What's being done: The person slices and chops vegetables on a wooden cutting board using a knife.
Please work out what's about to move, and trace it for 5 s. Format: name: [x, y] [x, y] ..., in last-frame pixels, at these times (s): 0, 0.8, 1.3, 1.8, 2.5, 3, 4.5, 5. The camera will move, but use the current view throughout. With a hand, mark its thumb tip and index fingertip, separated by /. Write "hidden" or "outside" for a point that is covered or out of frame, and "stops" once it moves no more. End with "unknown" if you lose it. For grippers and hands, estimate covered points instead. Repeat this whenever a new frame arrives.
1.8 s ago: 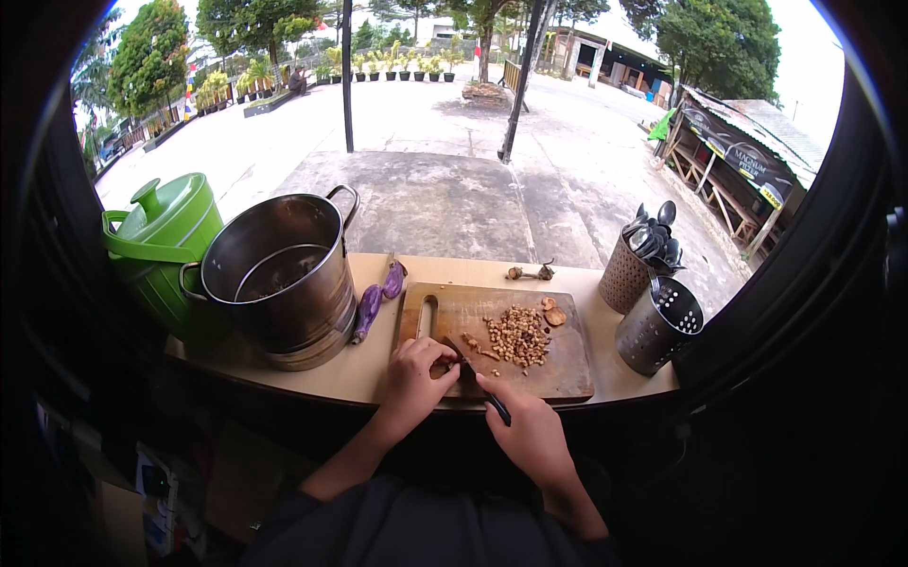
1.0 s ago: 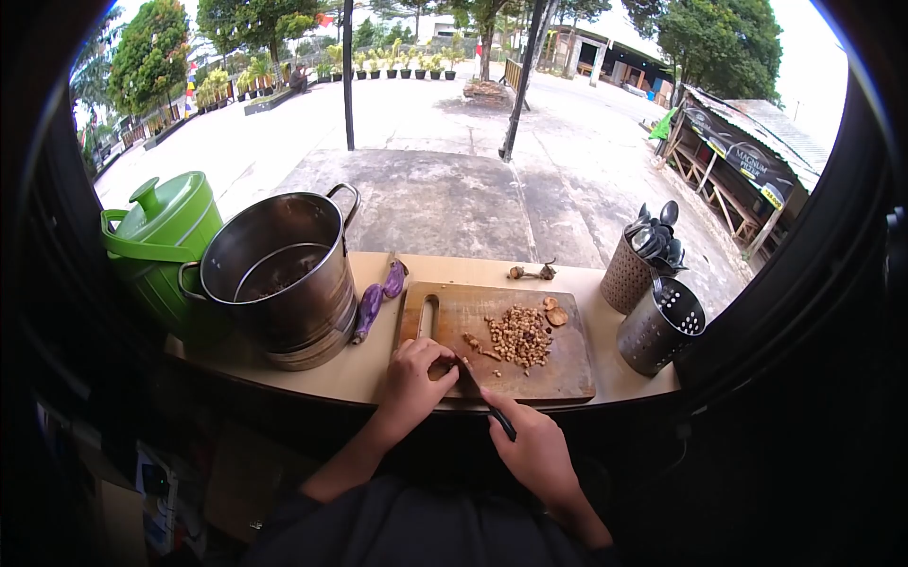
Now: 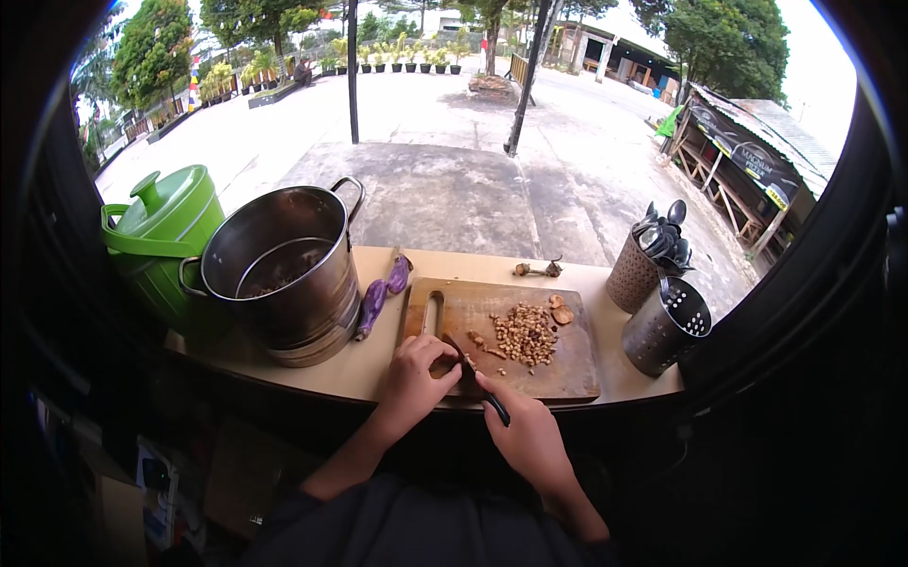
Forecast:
right hand: [487, 409]/[485, 381] [483, 405]/[481, 376] [483, 410]/[479, 374] [480, 395]/[479, 364] [479, 407]/[476, 377] [481, 399]/[479, 370] [474, 401]/[473, 374] [495, 392]/[514, 371]

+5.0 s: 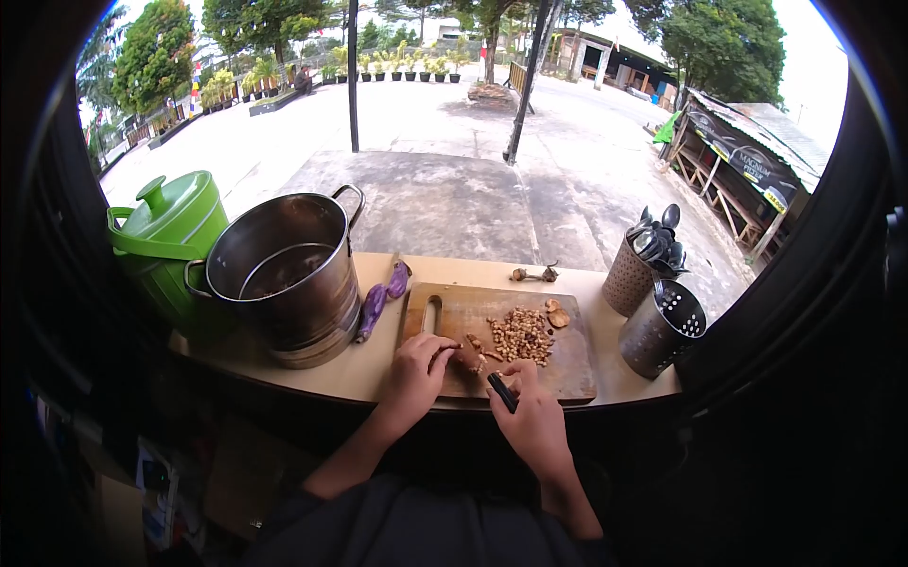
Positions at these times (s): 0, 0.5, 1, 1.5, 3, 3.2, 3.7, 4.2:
black-handled kitchen knife: [484, 374] [482, 376] [498, 393] [482, 404] [503, 394] [495, 380] stops
brown vegetable strips: [478, 344] [478, 344] [485, 344] [492, 343] [465, 360] stops
left hand: [448, 354]/[450, 346] [449, 366]/[473, 354] [481, 349]/[487, 342] [495, 353]/[490, 344] [470, 364]/[467, 358] stops
right hand: [492, 393]/[510, 372] [490, 393]/[508, 382] [508, 418]/[523, 395] [493, 430]/[504, 406] [509, 419]/[509, 392] [501, 404]/[500, 378] [505, 413]/[503, 386] [505, 402]/[504, 371]

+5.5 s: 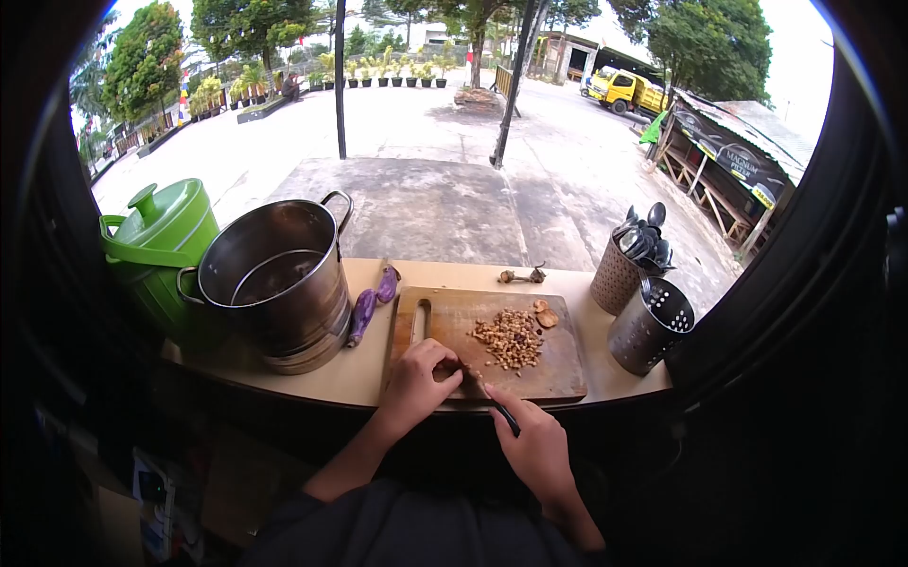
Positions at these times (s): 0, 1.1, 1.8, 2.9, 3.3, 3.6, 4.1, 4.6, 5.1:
black-handled kitchen knife: [487, 391] [475, 378] hidden [471, 376] stops

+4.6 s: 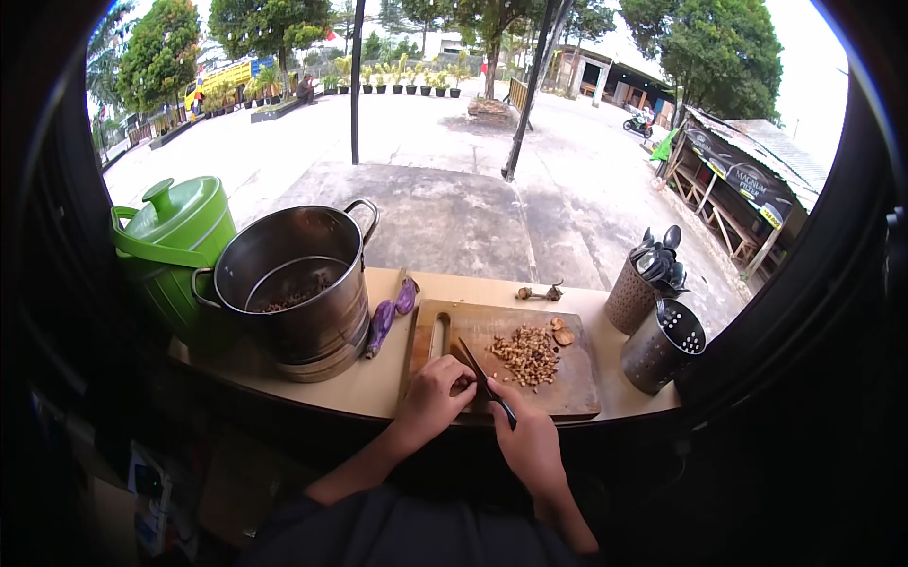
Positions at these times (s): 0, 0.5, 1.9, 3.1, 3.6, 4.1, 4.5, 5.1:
black-handled kitchen knife: [487, 383] [491, 388] [506, 392] [532, 413] [555, 415] [522, 386] [577, 348] [583, 330]
left hand: [473, 386]/[469, 380] [472, 385]/[468, 379] [475, 381]/[477, 368] [481, 370]/[484, 365] [476, 362]/[484, 357] [464, 349]/[482, 342] [487, 336]/[495, 333] [561, 342]/[555, 329]
right hand: [495, 407]/[494, 383] [499, 411]/[499, 388] [512, 408]/[529, 393] [541, 429]/[557, 415] [557, 433]/[574, 418] [532, 408]/[544, 397] [584, 364]/[585, 367] [584, 351]/[589, 351]

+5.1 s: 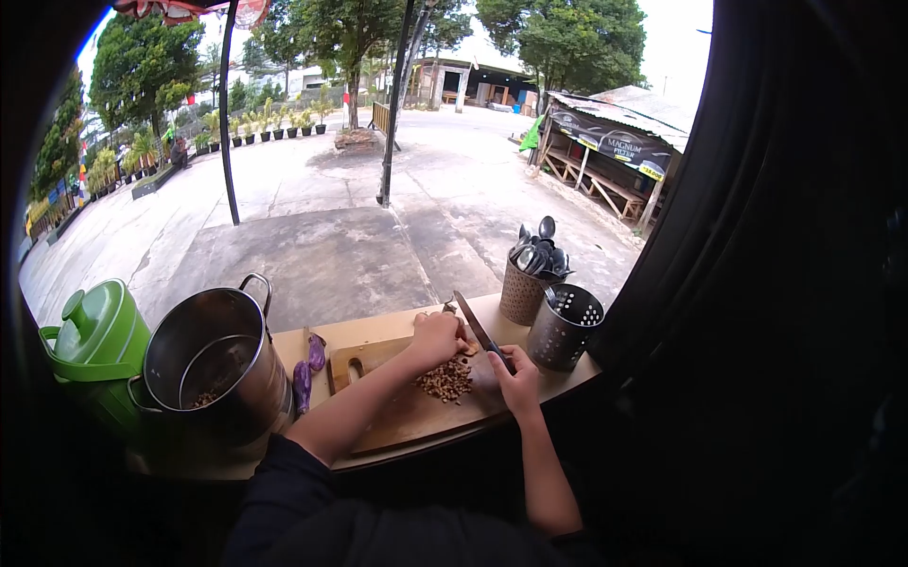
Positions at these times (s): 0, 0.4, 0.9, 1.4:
black-handled kitchen knife: [484, 336] [485, 338] [482, 342] [422, 419]
round brown vegetable slice: [470, 347] [465, 341] [412, 379] [365, 412]
left hand: [468, 352]/[459, 342] [458, 337]/[452, 335] [405, 381]/[401, 369] [369, 408]/[366, 395]
right hand: [490, 354]/[496, 352] [490, 354]/[495, 353] [487, 360]/[494, 358] [437, 431]/[443, 415]

